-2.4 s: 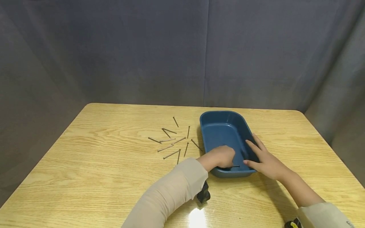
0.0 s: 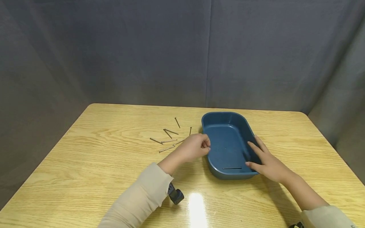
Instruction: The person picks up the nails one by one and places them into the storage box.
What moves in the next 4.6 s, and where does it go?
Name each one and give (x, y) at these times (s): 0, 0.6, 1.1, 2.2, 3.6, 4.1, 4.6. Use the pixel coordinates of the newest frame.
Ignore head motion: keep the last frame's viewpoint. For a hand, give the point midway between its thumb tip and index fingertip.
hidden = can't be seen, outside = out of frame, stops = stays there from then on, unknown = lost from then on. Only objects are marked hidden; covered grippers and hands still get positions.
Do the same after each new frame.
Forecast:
long metal nail: (180, 159) (180, 159) hidden (180, 161) hidden (200, 146) (213, 145)
left hand: (209, 146) (196, 149) (186, 153) (181, 156) (189, 149) (199, 145) (210, 144)

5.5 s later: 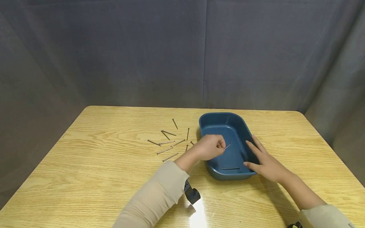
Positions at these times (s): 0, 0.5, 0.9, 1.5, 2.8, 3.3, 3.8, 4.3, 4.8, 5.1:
long metal nail: (225, 148) (227, 153) (230, 156) (230, 160) (229, 164) stops
left hand: (221, 148) (224, 151) (227, 154) (227, 157) (228, 161) (229, 161) (230, 158) (227, 156) (224, 155) (220, 154)

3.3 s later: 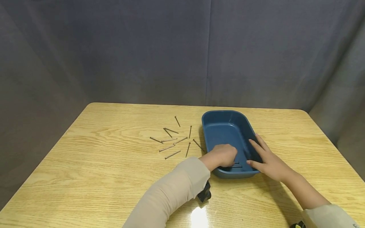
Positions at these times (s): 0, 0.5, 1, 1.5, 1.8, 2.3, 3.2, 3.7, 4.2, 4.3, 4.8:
left hand: (231, 159) (233, 156) (230, 154) (227, 153) (223, 152) (218, 153) (202, 150) (194, 150) (185, 150) (182, 150) (175, 152)

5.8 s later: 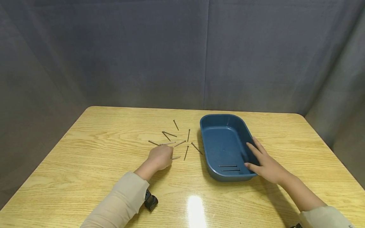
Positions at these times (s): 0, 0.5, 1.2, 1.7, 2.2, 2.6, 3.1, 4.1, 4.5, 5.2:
long metal nail: (173, 158) (180, 155) (201, 153) (211, 153) (218, 152) (221, 152) (225, 152) (229, 154) (230, 156) (231, 158)
left hand: (172, 158) (179, 154) (197, 153) (206, 153) (212, 153) (215, 153) (219, 152) (222, 153) (224, 155) (226, 156)

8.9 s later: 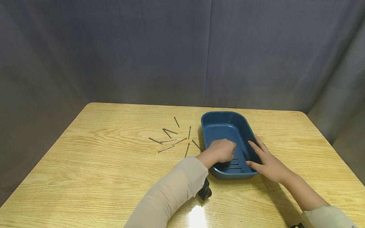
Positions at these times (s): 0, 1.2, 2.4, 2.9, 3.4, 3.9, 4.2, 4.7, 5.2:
left hand: (229, 153) (224, 147) (203, 142) (193, 142) (184, 142) (176, 143) (172, 144) (167, 145) (166, 147)

